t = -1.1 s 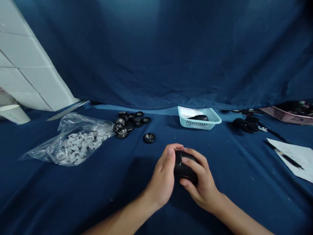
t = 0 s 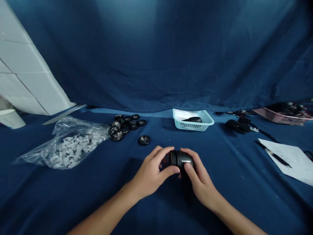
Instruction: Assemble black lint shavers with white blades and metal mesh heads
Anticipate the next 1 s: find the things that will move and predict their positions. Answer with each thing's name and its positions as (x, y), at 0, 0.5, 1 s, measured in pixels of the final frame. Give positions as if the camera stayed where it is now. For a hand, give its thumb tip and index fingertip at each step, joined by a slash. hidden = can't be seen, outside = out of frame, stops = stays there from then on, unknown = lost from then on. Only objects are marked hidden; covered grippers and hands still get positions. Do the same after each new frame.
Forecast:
black lint shaver body: (185, 171) (192, 183) (193, 184)
round metal mesh head: (170, 159) (176, 162) (175, 160)
left hand: (180, 169)/(176, 149) (180, 177)/(185, 163) (177, 173)/(177, 152)
right hand: (186, 162)/(181, 151) (189, 156)/(180, 151) (189, 153)/(179, 150)

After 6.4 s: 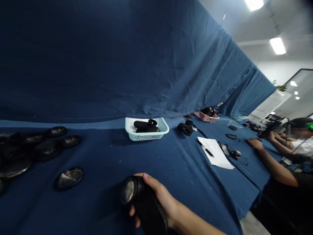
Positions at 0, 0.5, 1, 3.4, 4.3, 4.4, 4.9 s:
black lint shaver body: (148, 209) (147, 208) (148, 220) outside hidden hidden hidden
round metal mesh head: (129, 191) (127, 190) (132, 194) (125, 205) (23, 234) (30, 219) outside
right hand: (146, 172)/(132, 179) (145, 177)/(131, 177) (143, 178)/(127, 186) (145, 192)/(136, 176) (74, 213)/(74, 179) (72, 216)/(77, 179) (79, 189)/(60, 193)

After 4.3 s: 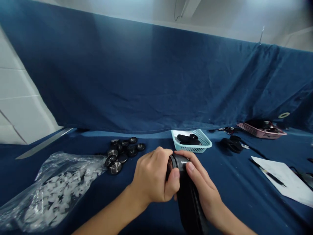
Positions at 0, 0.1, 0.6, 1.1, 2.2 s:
black lint shaver body: (189, 199) (185, 198) (197, 202) (168, 193) outside
round metal mesh head: (172, 166) (171, 163) (172, 171) (157, 161) outside
left hand: (175, 167)/(173, 156) (172, 163)/(173, 156) (178, 176)/(178, 162) (158, 173)/(151, 149) outside
right hand: (185, 164)/(175, 155) (185, 165)/(176, 155) (183, 157)/(168, 162) (173, 160)/(165, 152) unknown

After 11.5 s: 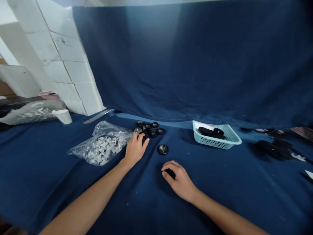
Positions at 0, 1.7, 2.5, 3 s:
pair of black lint shaver bodies: (212, 133) hidden (215, 120) (196, 160)

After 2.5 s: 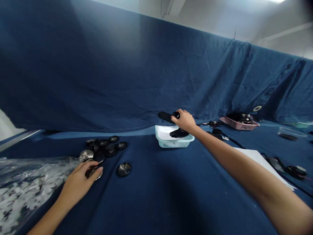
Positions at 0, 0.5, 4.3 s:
pair of black lint shaver bodies: (174, 124) (163, 171) (179, 178)
right hand: (172, 116)/(176, 113) (173, 174)/(169, 156) unknown

